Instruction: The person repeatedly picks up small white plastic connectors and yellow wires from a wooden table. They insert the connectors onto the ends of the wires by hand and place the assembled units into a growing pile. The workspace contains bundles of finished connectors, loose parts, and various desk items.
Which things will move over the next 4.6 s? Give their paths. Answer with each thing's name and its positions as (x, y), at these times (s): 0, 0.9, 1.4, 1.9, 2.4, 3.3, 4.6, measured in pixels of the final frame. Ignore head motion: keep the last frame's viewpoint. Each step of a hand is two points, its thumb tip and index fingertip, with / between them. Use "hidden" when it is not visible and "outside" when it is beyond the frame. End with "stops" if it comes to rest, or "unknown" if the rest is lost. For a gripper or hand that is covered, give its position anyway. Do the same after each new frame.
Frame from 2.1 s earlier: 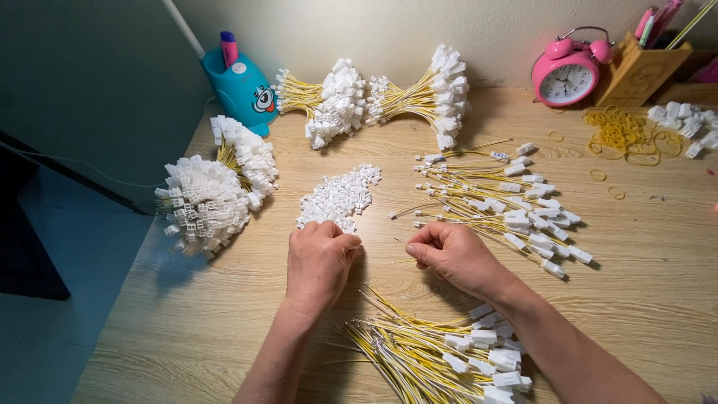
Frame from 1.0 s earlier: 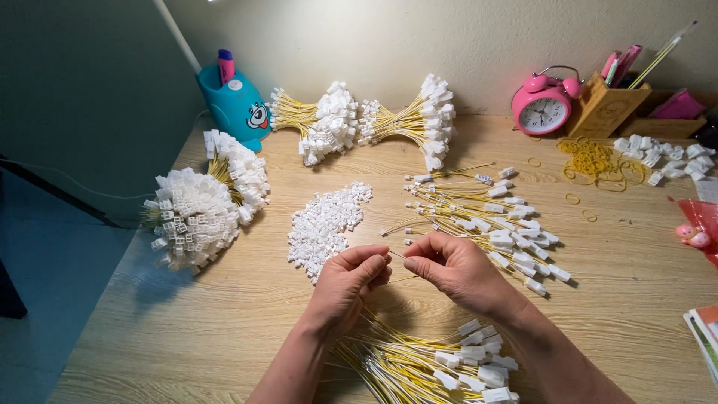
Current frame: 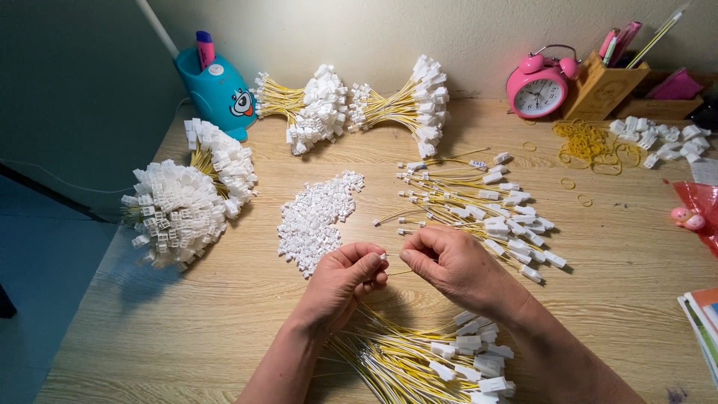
yellow and white wire pair with white plug: (405, 267) (404, 274) (402, 275) (400, 273) (394, 257) (422, 257) (423, 258)
right hand: (404, 253)/(409, 262) (406, 262)/(414, 271) (403, 263)/(412, 273) (399, 261)/(407, 269) (392, 254)/(392, 258) (399, 258)/(409, 265) (397, 257)/(408, 265)

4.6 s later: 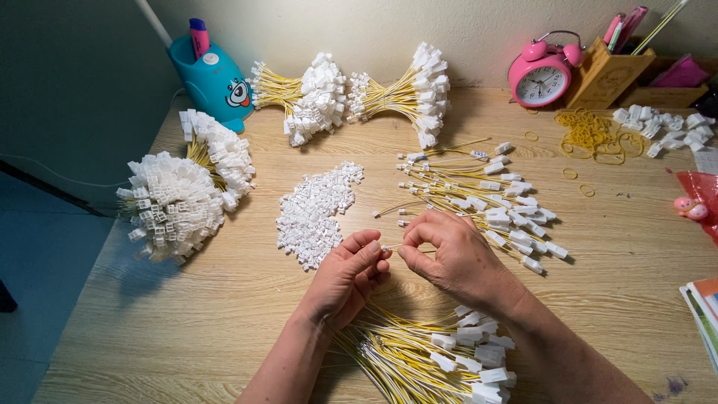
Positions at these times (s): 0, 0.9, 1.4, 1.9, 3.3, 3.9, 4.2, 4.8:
yellow and white wire pair with white plug: (424, 250) (422, 255) (436, 219) (467, 244) hidden hidden hidden hidden
small white plastic connector: (384, 248) (390, 253) (403, 213) (422, 218) hidden hidden hidden hidden
yellow and white wire pair with white plug: hidden hidden hidden (409, 331) (425, 239) (416, 220) (406, 239) (410, 246)
left hand: (376, 245)/(378, 236) (383, 251)/(382, 239) (364, 234)/(365, 225) (381, 245)/(382, 235) (387, 259)/(388, 242) (365, 223)/(363, 209) (358, 219)/(363, 227) (395, 245)/(396, 228)
right hand: (397, 249)/(409, 258) (397, 256)/(410, 261) (422, 230)/(429, 222) (443, 331)/(452, 325) (430, 249)/(433, 255) (424, 227)/(427, 234) (425, 245)/(423, 247) (425, 253)/(414, 249)

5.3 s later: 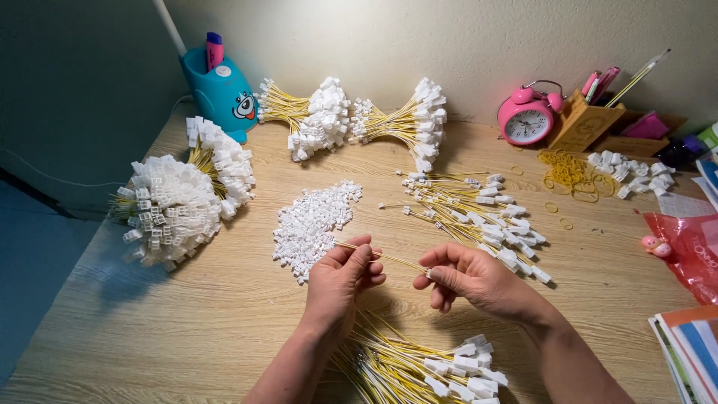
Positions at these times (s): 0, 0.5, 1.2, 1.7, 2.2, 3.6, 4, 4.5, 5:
yellow and white wire pair with white plug: (404, 263) (406, 272) (391, 257) (387, 275) (387, 274) (388, 276) (401, 258) stops
left hand: (367, 247)/(370, 241) (376, 254)/(372, 240) (367, 250)/(361, 235) (337, 258)/(336, 247) (335, 259)/(333, 255) (343, 277)/(340, 278) (370, 235)/(377, 226) (363, 235)/(368, 231) (369, 241)/(375, 240)
right hand: (431, 272)/(423, 267) (420, 271)/(418, 270) (392, 256)/(395, 263) (389, 270)/(387, 267) (388, 270)/(387, 267) (389, 270)/(389, 266) (401, 252)/(399, 254) (392, 249)/(391, 258) (400, 247)/(396, 256)

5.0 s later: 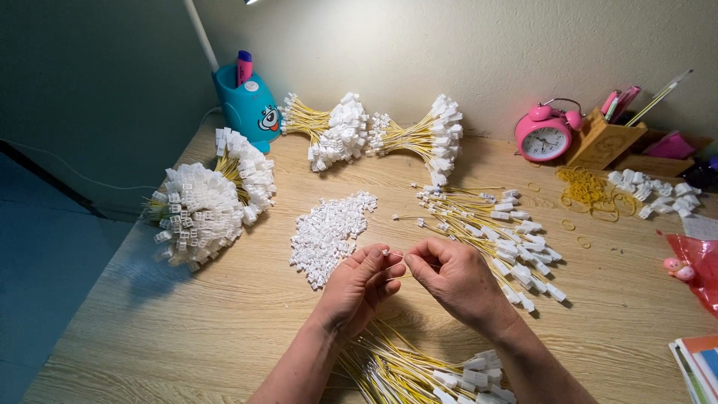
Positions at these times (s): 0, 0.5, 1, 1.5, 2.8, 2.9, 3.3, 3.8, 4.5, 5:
left hand: (381, 251)/(387, 251) (383, 253)/(390, 252) (383, 253)/(389, 253) (385, 254)/(391, 255) (388, 255)/(395, 261) (389, 255)/(396, 262) (388, 259)/(393, 261) (391, 259)/(395, 264) (380, 251)/(390, 258) (380, 251)/(389, 258)
right hand: (411, 258)/(406, 267) (411, 256)/(410, 268) (412, 257)/(421, 276) (412, 258)/(425, 278) (413, 260)/(429, 282) (413, 260)/(430, 283) (406, 263)/(420, 280) (408, 262)/(421, 281) (406, 263)/(407, 270) (403, 266)/(407, 267)

